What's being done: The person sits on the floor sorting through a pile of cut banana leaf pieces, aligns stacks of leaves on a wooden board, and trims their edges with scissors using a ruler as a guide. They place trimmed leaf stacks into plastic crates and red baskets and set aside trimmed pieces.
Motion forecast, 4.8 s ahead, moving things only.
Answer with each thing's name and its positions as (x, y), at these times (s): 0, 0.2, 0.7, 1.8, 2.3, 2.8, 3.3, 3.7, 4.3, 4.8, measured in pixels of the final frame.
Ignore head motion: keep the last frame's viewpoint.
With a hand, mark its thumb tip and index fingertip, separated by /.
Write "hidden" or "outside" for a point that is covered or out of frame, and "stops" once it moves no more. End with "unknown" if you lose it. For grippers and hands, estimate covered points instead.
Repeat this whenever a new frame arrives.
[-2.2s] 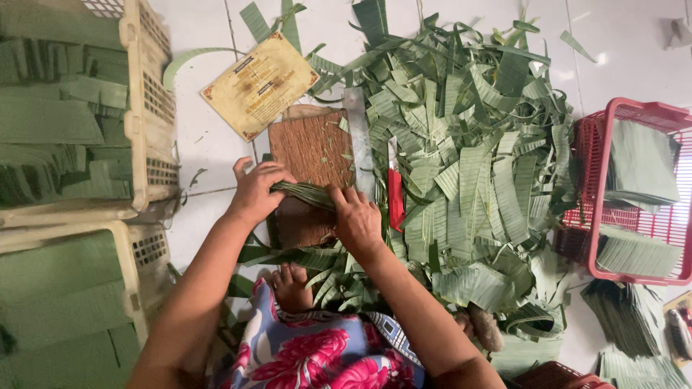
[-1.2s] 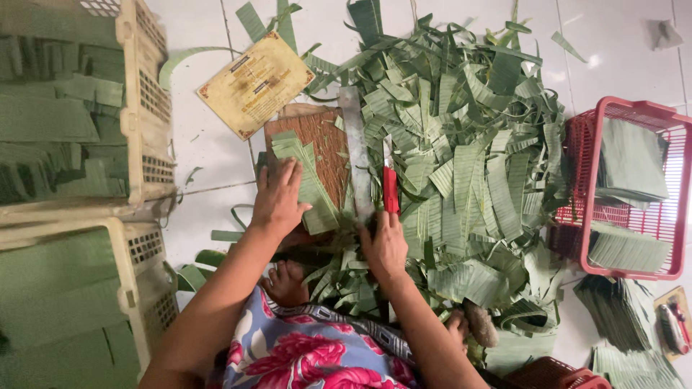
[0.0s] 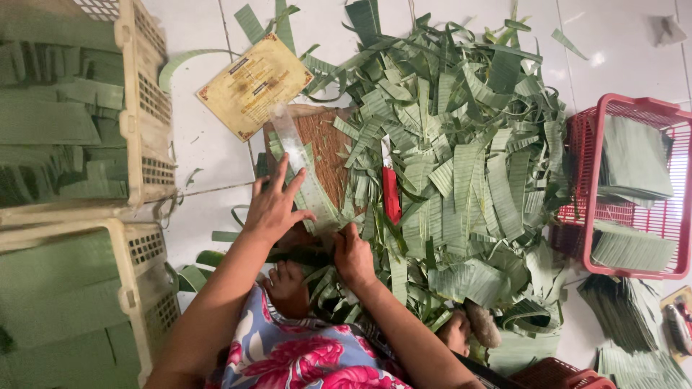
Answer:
red utility knife: (390, 183) (390, 183) (391, 191) (321, 184) (361, 261) (343, 233) (329, 202) (358, 260) (346, 209) (412, 168)
left hand: (314, 218)/(302, 169) (315, 216)/(301, 169) (312, 220)/(293, 164) (303, 202)/(290, 156) (311, 216)/(291, 161) (309, 216)/(290, 162) (303, 213)/(289, 162) (310, 216)/(289, 161) stops
right hand: (335, 234)/(344, 235) (345, 226)/(353, 227) (384, 198)/(399, 192) (319, 195)/(331, 191) (358, 274)/(367, 264) (341, 246)/(350, 240) (324, 213)/(336, 209) (354, 270)/(364, 262) (345, 224)/(349, 217) (328, 226)/(341, 195)

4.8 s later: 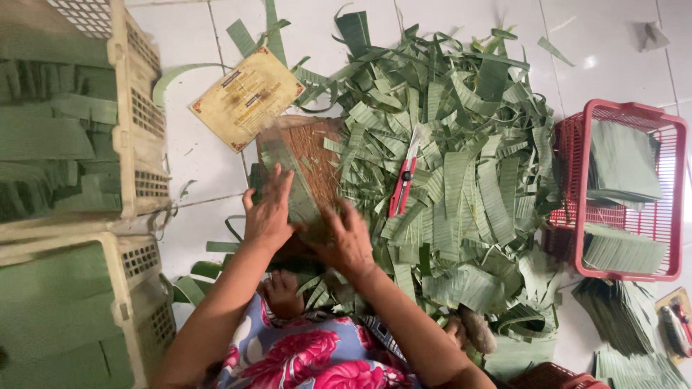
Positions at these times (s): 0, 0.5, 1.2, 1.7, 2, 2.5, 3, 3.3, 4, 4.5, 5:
thin stack of banana leaf strips: (294, 194) (288, 185) (274, 181) (272, 184) (263, 189) outside hidden hidden hidden hidden hidden
metal ruler: (302, 197) (349, 168) stops
thick stack of banana leaf strips: (617, 313) (617, 313) (617, 313) (617, 313) (617, 313) (617, 313) (617, 313) (617, 313) (593, 304) (588, 302) (615, 339)
left hand: (304, 227)/(287, 171) (300, 220)/(287, 167) (308, 225)/(269, 169) (294, 211)/(247, 171) (297, 190)/(292, 173) outside (166, 174)/(156, 152) (291, 191)/(303, 172) (403, 303)/(412, 294) (394, 296)/(412, 290) (359, 207)/(359, 202)
right hand: (323, 234)/(335, 203) (310, 207)/(326, 189) (292, 208)/(311, 188) (318, 201)/(325, 176) (299, 202)/(312, 164) (317, 223)/(327, 185) (387, 242)/(380, 214) (691, 280)/(688, 251) (602, 306)/(567, 295) (592, 296)/(579, 288) (619, 332)/(613, 331)

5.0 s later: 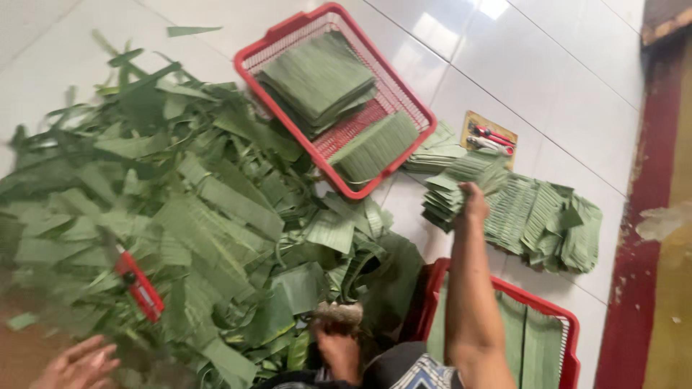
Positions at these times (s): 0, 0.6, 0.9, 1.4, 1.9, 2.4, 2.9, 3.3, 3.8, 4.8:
thick stack of banana leaf strips: (463, 188) (86, 308) (91, 331) (145, 312) outside outside outside outside outside outside
left hand: (154, 308)/(166, 294) (135, 364)/(142, 349) (167, 363)/(176, 347) (129, 364)/(142, 331) (27, 385)/(62, 333) outside/(16, 375) outside outside outside outside
right hand: (464, 178)/(464, 179) (141, 319)/(126, 255) (129, 337)/(98, 288) (137, 329)/(143, 285) outside/(49, 352) outside (123, 340)/(117, 326) (118, 341)/(117, 323) outside/(69, 334) outside/(82, 323)

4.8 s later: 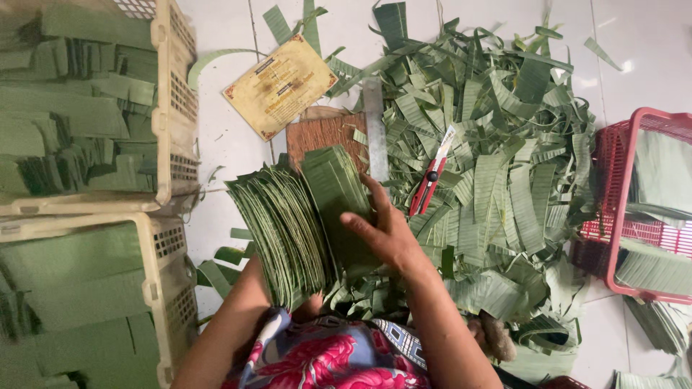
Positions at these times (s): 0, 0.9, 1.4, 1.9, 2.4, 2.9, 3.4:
thick stack of banana leaf strips: (281, 236) (283, 237) (276, 238) (280, 239) (286, 235) (297, 232) (294, 232)
small bundle of banana leaf strips: (342, 211) (339, 204) (339, 211) (342, 211) (459, 160) (473, 164) (473, 164)
left hand: (318, 289)/(308, 255) (320, 296)/(314, 242) (312, 263)/(313, 236) (305, 247)/(303, 225) (280, 200)/(340, 185) (301, 195)/(337, 181) (317, 267)/(319, 228)
right hand: (343, 222)/(364, 174) (332, 231)/(367, 169) (351, 227)/(362, 170) (344, 222)/(365, 173) (456, 173)/(477, 146) (396, 194)/(412, 171) (326, 223)/(336, 187)

